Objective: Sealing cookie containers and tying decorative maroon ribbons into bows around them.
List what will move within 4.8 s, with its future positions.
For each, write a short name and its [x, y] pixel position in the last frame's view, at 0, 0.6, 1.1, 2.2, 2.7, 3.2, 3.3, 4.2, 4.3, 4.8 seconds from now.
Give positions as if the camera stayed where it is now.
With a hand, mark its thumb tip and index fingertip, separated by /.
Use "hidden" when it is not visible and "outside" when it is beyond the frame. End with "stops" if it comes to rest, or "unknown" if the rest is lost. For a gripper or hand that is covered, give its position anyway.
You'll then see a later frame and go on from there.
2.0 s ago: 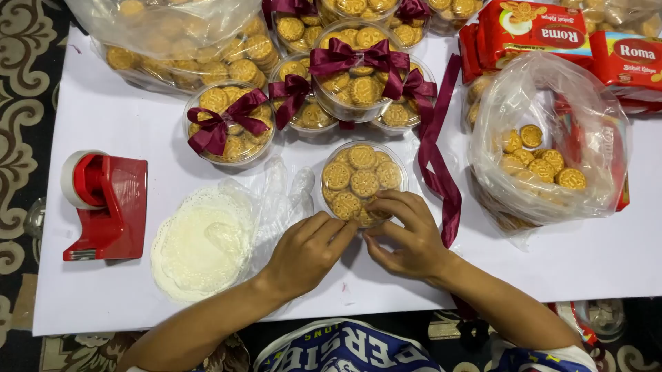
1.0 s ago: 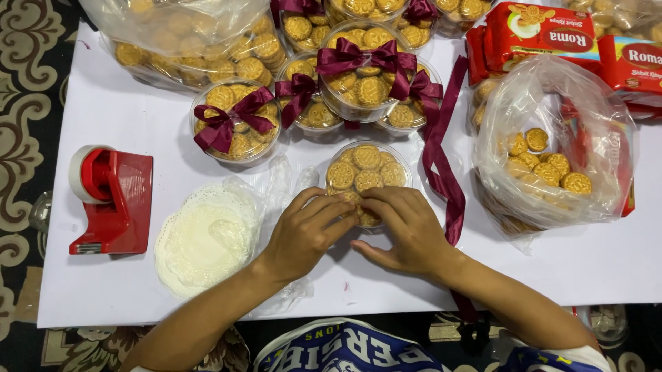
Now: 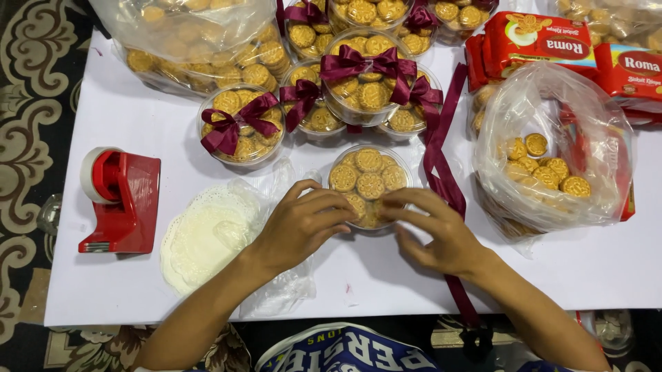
left hand: [350, 223]/[354, 218] [327, 216]/[329, 210] [303, 225]/[309, 216] [90, 232]/[93, 231] [124, 257]/[119, 255] [257, 259]/[270, 252] [282, 248]/[294, 245] [350, 228]/[358, 223] [351, 228]/[358, 218] [342, 224]/[356, 217]
right hand: [392, 225]/[379, 212] [388, 171]/[366, 146] [390, 157]/[369, 143] [427, 188]/[425, 182] [429, 192]/[423, 184] [378, 229]/[384, 184] [371, 235]/[373, 187] [362, 232]/[369, 231] [362, 230]/[371, 230] [362, 226]/[371, 229]

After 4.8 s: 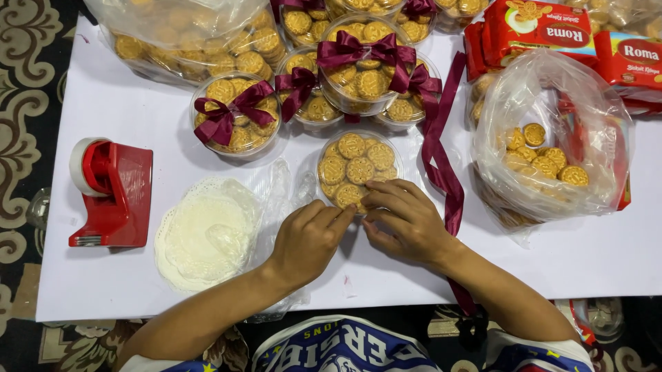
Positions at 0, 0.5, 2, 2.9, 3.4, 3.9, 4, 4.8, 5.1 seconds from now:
left hand: [339, 216]/[353, 209] [340, 212]/[352, 208] [341, 205]/[350, 205] [349, 209]/[350, 206] [345, 207]/[350, 207] [336, 207]/[348, 204] [334, 203]/[343, 170] [313, 204]/[336, 183] [332, 216]/[342, 206]
right hand: [360, 218]/[369, 221] [359, 217]/[367, 221] [350, 214]/[353, 200] [361, 217]/[356, 208] [361, 214]/[359, 212] [370, 212]/[360, 211] [393, 186]/[390, 169] [383, 214]/[373, 183] [399, 183]/[384, 174]

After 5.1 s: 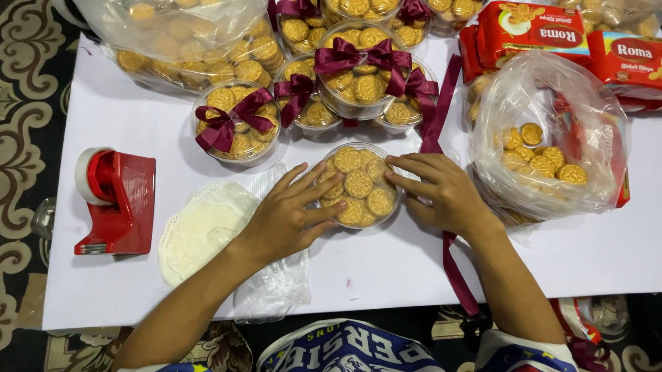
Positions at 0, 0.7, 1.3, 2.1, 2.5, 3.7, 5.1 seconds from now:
left hand: [334, 219]/[344, 210] [201, 206]/[195, 183] [102, 228]/[108, 228] [107, 258]/[115, 260] [126, 273]/[128, 265] [357, 229]/[357, 231] [346, 216]/[359, 210]
right hand: [400, 186]/[384, 177] [397, 209]/[390, 175] [399, 196]/[391, 180] [392, 195]/[385, 180] [395, 191]/[389, 178] [364, 235]/[373, 229] [369, 221]/[376, 226]

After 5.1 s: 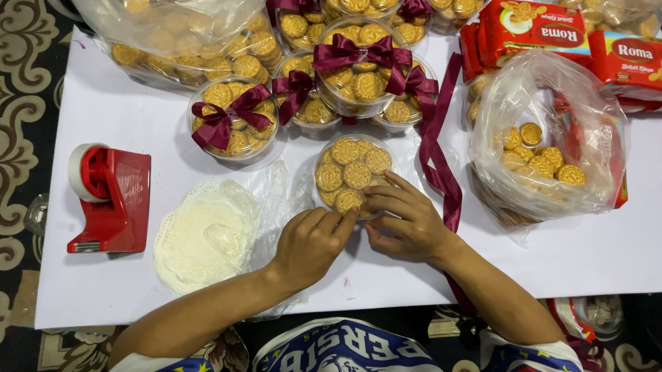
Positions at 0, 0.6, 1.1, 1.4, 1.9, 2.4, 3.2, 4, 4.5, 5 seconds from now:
left hand: [341, 216]/[355, 209] [352, 209]/[353, 206] [347, 212]/[350, 209] [348, 213]/[348, 212] [347, 213]/[349, 211] [348, 214]/[350, 213] [335, 213]/[346, 213] [329, 212]/[335, 187] [337, 209]/[340, 190] [341, 207]/[344, 206]
right hand: [364, 221]/[372, 226] [365, 220]/[372, 225] [336, 236]/[346, 189] [350, 220]/[349, 195] [352, 220]/[350, 194] [350, 218]/[350, 200] [371, 217]/[359, 206] [401, 192]/[384, 173] [367, 227]/[368, 177] [366, 225]/[359, 181]

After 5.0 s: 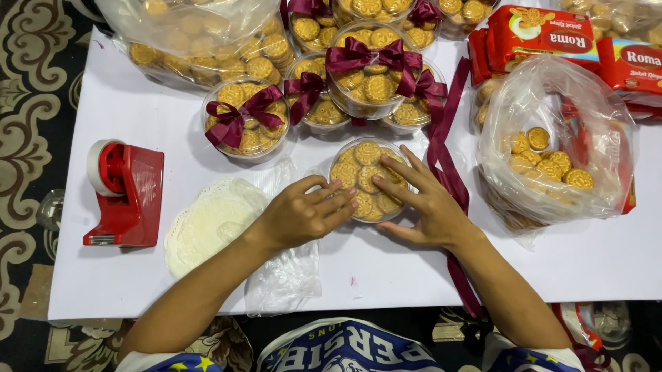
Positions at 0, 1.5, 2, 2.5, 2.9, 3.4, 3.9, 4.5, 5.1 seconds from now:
left hand: [350, 206]/[354, 205] [100, 231]/[106, 237] [109, 257]/[119, 262] [127, 264]/[140, 273] [308, 248]/[315, 248] [367, 234]/[366, 236] [370, 228]/[369, 227] [366, 218]/[372, 216] [367, 205]/[365, 212]
right hand: [375, 225]/[369, 181] [378, 230]/[367, 182] [380, 231]/[369, 182] [378, 231]/[368, 182] [385, 227]/[380, 187] [372, 243]/[382, 230] [382, 227]/[389, 227] [384, 222]/[395, 225] [385, 221]/[397, 224]

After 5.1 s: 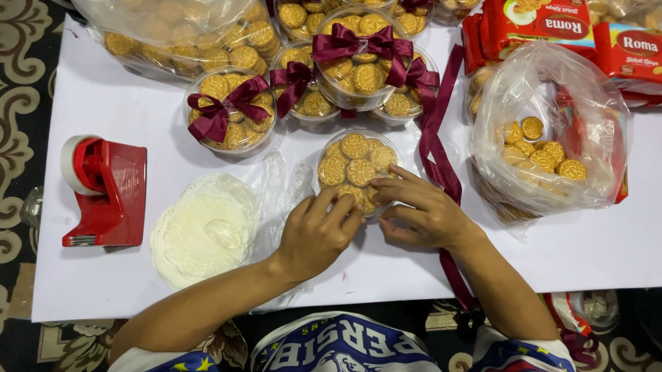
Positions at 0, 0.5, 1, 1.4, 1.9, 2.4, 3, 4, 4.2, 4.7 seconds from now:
long maroon satin ribbon: [439, 167] [439, 167] [439, 167] [439, 167] [436, 168] [437, 226] [434, 154] [368, 188] [350, 185] [353, 191]
left hand: [357, 200]/[355, 207] [356, 201]/[355, 208] [356, 204]/[354, 210] [354, 206]/[352, 212] [345, 212]/[350, 213] [392, 240]/[421, 182] [347, 201]/[366, 197] [351, 223]/[350, 207] [343, 203]/[333, 192] [350, 216]/[341, 205]
right hand: [376, 215]/[387, 219] [348, 231]/[357, 195] [380, 210]/[367, 206] [394, 213]/[370, 208] [432, 174]/[439, 169] [416, 229]/[414, 231] [536, 107]/[534, 127] [378, 170]/[363, 166] [358, 193]/[345, 167] [354, 167]/[346, 166]

